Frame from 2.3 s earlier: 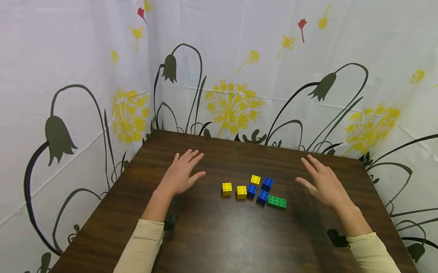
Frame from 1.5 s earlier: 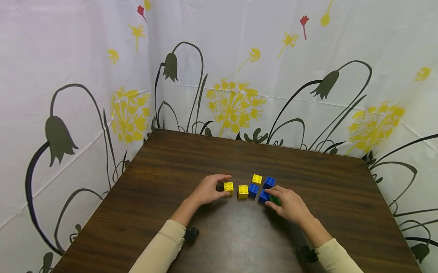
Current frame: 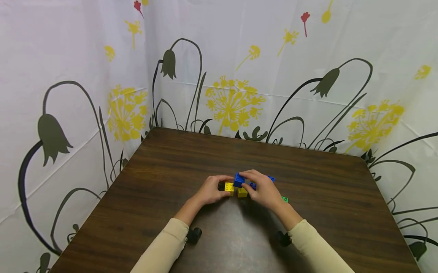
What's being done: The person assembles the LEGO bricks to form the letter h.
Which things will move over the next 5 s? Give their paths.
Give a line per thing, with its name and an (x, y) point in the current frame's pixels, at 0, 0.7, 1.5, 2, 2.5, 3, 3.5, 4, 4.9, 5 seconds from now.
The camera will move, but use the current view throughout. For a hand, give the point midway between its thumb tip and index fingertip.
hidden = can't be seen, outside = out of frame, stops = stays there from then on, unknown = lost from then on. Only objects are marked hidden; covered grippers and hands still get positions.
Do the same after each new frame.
blue square brick: (239, 180) (230, 184) (229, 184) (229, 184) (229, 184) (229, 183) (230, 183) (230, 179) (229, 173) (229, 173)
left hand: (224, 185) (223, 187) (223, 187) (224, 187) (223, 186) (221, 185) (225, 198) (231, 190) (236, 189) (236, 189)
right hand: (232, 179) (223, 182) (222, 182) (222, 182) (227, 183) (256, 176) (259, 179) stops

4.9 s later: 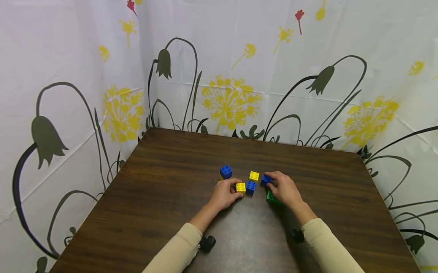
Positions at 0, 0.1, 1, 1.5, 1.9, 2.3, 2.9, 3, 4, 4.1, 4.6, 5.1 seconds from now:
yellow square brick: hidden hidden (226, 180) (226, 180) (226, 180) (226, 180) (226, 180) (226, 180) (226, 180) (226, 180) (226, 184) (226, 195)
blue square brick: (226, 172) (226, 172) (226, 172) (226, 172) (226, 172) (226, 172) (226, 172) (226, 172) (226, 172) (226, 172) (226, 175) (226, 183)
blue square brick: (266, 180) (266, 180) (254, 175) (243, 184) stops
left hand: (234, 188) (234, 188) (234, 188) (233, 188) (233, 188) (234, 188) (234, 188) (234, 188) (214, 169) (216, 168) (221, 174) (222, 183)
right hand: (257, 178) (257, 177) (245, 172) (234, 181) (232, 183) stops

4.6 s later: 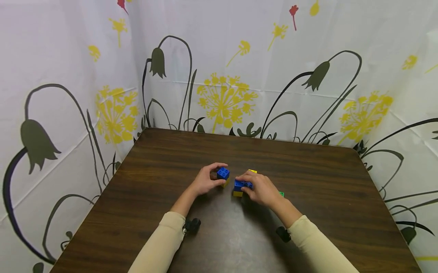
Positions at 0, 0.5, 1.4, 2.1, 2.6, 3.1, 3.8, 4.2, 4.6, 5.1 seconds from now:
yellow square brick: (224, 184) (224, 194) stops
blue square brick: (223, 174) (224, 182) (225, 184) (225, 183) (225, 183) (225, 183) (225, 187) (225, 187) hidden hidden
long green brick: (281, 194) (281, 194) (281, 194) (275, 195) (274, 186) (248, 178) (231, 179) stops
left hand: (218, 173) (220, 182) (222, 184) (222, 184) (222, 185) (222, 184) (222, 184) (222, 184) (221, 179) (221, 180)
right hand: (230, 183) (230, 184) (231, 185) (265, 195) (265, 187) (240, 181) (222, 182) (222, 182) (221, 182) (227, 184)

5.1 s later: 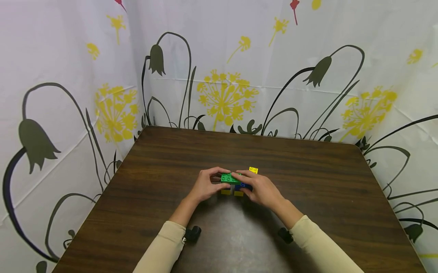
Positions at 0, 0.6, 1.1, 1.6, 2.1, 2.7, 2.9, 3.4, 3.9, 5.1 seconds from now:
yellow square brick: (253, 171) (253, 171) (253, 171) (253, 171) (253, 171) (253, 171) (253, 171) (253, 171) (252, 171) (238, 162)
right hand: (228, 182) (228, 181) (229, 182) (229, 182) (229, 182) (229, 183) (230, 183) (246, 171) (246, 173) (232, 162)

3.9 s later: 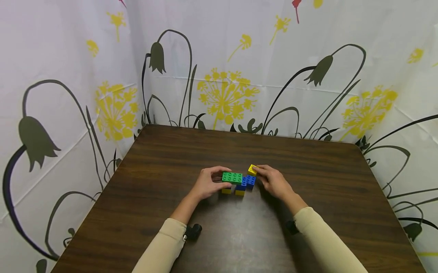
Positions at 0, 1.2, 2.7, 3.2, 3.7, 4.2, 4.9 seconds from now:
yellow square brick: (253, 170) (239, 161) (227, 172) stops
right hand: (246, 172) (233, 161) (221, 174) (220, 175) (220, 174) (220, 175) (233, 164)

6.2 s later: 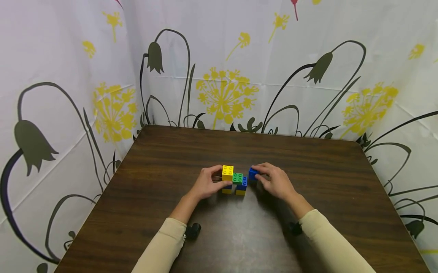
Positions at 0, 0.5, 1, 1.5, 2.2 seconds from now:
blue square brick: (253, 174) (241, 159) (229, 164) stops
right hand: (245, 171) (233, 157) (221, 162) (220, 165) (220, 167)

